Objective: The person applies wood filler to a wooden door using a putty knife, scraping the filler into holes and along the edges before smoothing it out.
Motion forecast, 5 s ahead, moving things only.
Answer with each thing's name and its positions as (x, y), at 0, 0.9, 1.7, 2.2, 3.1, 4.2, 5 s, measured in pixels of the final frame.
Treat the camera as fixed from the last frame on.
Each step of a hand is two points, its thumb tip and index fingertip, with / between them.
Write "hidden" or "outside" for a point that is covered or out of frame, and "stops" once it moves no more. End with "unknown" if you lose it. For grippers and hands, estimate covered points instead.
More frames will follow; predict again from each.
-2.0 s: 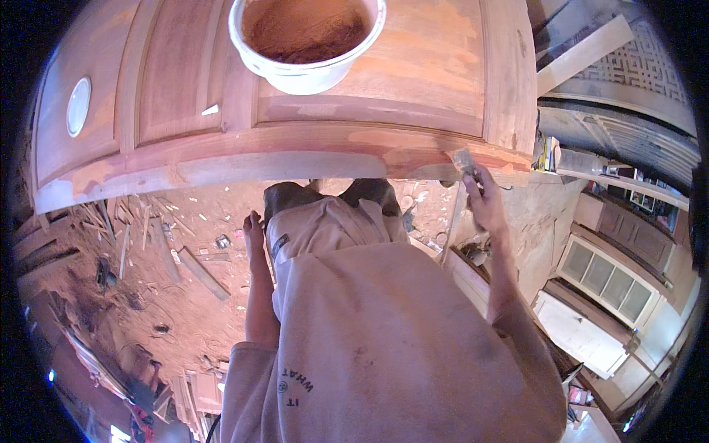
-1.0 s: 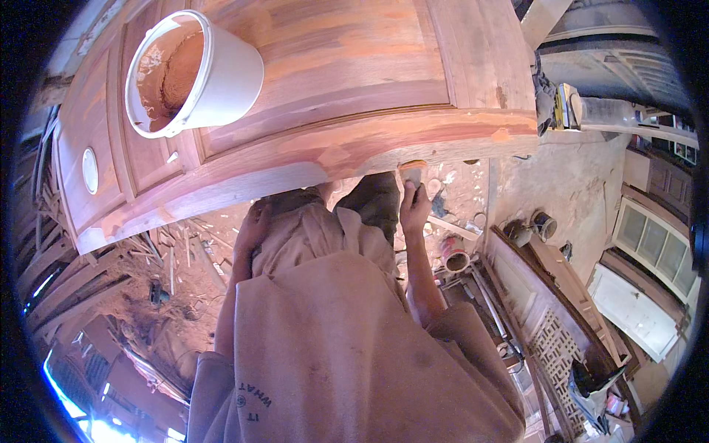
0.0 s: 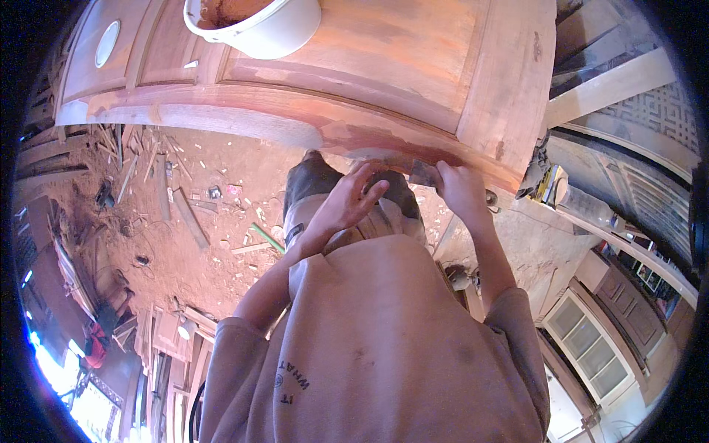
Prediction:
metal putty knife with wooden handle: (434, 178) outside outside outside outside outside (258, 1)
left hand: (385, 184)/(383, 166) (170, 93)/(188, 78) (161, 117)/(175, 105) (160, 111)/(174, 101) (160, 108)/(174, 99) (161, 110)/(173, 102) (167, 121)/(180, 111)
right hand: (435, 172)/(446, 176) outside outside outside outside (285, 7)/outside (275, 2)/outside

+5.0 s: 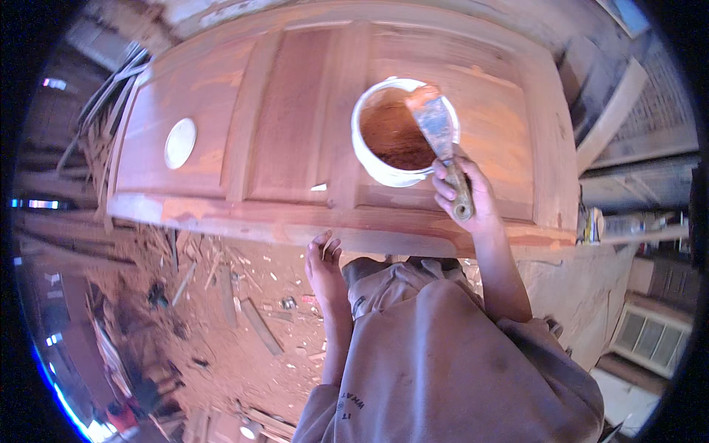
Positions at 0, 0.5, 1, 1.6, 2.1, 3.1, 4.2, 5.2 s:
metal putty knife with wooden handle: (445, 154) (518, 238) (543, 238) (543, 243) (551, 242) (567, 243) (567, 243) (581, 238)
left hand: (311, 245)/(323, 235) (326, 218)/(334, 213) (328, 198)/(305, 197) (333, 194)/(314, 197) (331, 192)/(311, 194) (325, 190)/(306, 193) stops
right hand: (463, 159)/(440, 147) (533, 228)/(513, 213) (542, 246)/(545, 232) (542, 247)/(543, 234) (548, 245)/(550, 231) (565, 245)/(566, 234) (567, 246)/(568, 233) (582, 242)/(577, 234)

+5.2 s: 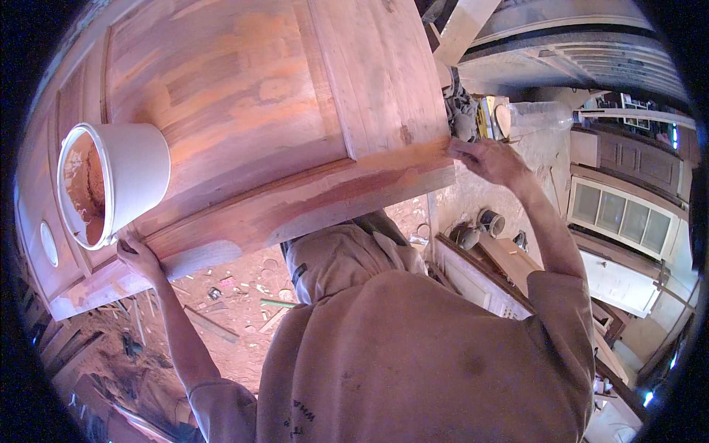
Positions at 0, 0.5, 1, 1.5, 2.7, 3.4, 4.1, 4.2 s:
metal putty knife with wooden handle: (465, 153) (417, 179) (394, 150) (389, 137) (387, 91) (375, 60) (358, 41) (359, 41)
right hand: (466, 158)/(457, 147) (417, 190)/(408, 162) (404, 159)/(383, 140) (399, 144)/(377, 130) (391, 100)/(372, 87) (378, 71)/(361, 59) (365, 47)/(348, 37) (367, 46)/(350, 36)

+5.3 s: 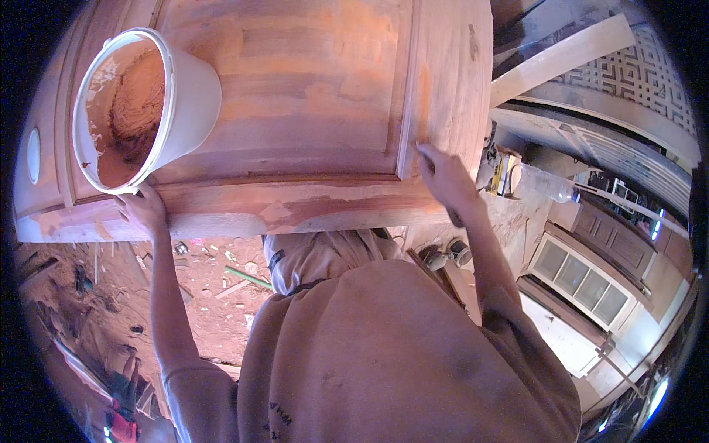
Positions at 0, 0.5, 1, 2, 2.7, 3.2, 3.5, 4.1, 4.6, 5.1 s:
metal putty knife with wooden handle: (436, 177) (467, 244) (476, 182) (434, 177) (447, 149) (436, 135) (464, 128) (440, 131) (467, 113) (471, 164)
left hand: (139, 177)/(117, 185) (139, 170)/(123, 178) (167, 239)/(147, 245) (324, 243)/(327, 225) (325, 252)/(331, 233) (323, 239)/(331, 218) (327, 240)/(334, 218) (330, 243)/(337, 222) (322, 250)/(329, 229) (320, 229)/(329, 210)
right hand: (421, 161)/(419, 147) (464, 227)/(449, 216) (467, 183)/(470, 157) (439, 184)/(425, 171) (451, 154)/(436, 142) (445, 144)/(429, 132) (466, 136)/(451, 124) (446, 139)/(430, 131) (468, 125)/(453, 105) (469, 169)/(460, 147)

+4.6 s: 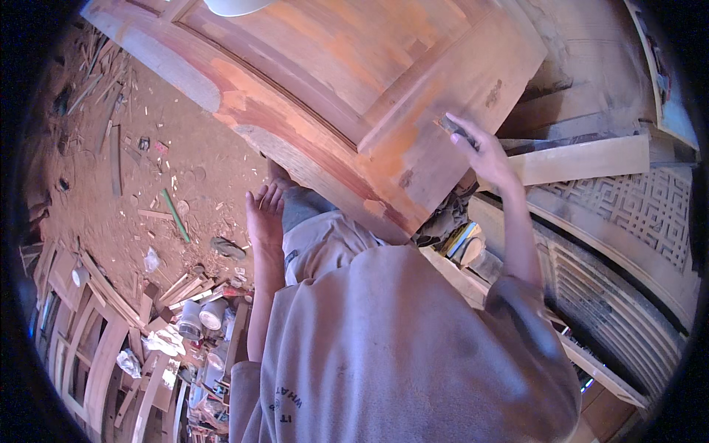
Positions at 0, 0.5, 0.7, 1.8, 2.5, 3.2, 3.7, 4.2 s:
metal putty knife with wooden handle: (456, 132) (437, 189) (438, 182) (439, 180) (420, 174) (433, 162) (449, 151) (455, 144)
left hand: (246, 192)/(266, 184) (258, 166)/(278, 162) (260, 165)/(278, 162) (266, 169)/(275, 166) (268, 170)/(276, 166) (266, 171)/(271, 166) (268, 170)/(275, 165) (271, 169)/(283, 167)
right hand: (453, 142)/(448, 120) (432, 193)/(433, 169) (435, 184)/(435, 160) (439, 186)/(439, 161) (424, 184)/(421, 160) (435, 174)/(432, 153) (448, 156)/(445, 136) (456, 150)/(456, 131)

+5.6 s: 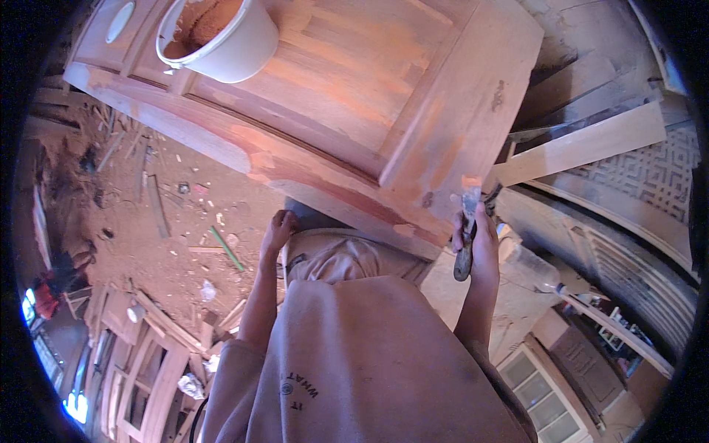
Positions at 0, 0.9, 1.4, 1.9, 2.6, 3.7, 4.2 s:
metal putty knife with wooden handle: (468, 224) (361, 230) (350, 245) (349, 288) (348, 232) (375, 262) (343, 217)
left hand: (291, 211)/(294, 212) (273, 200)/(272, 195) (250, 180)/(250, 175) (272, 205)/(275, 197) (253, 196)/(261, 187) (262, 221)/(264, 217) (242, 233)/(250, 231)
right hand: (476, 205)/(458, 198) (357, 226)/(358, 231) (349, 242)/(351, 246) (368, 273)/(370, 274) (364, 230)/(347, 224) (374, 268)/(373, 266) (343, 212)/(358, 216)

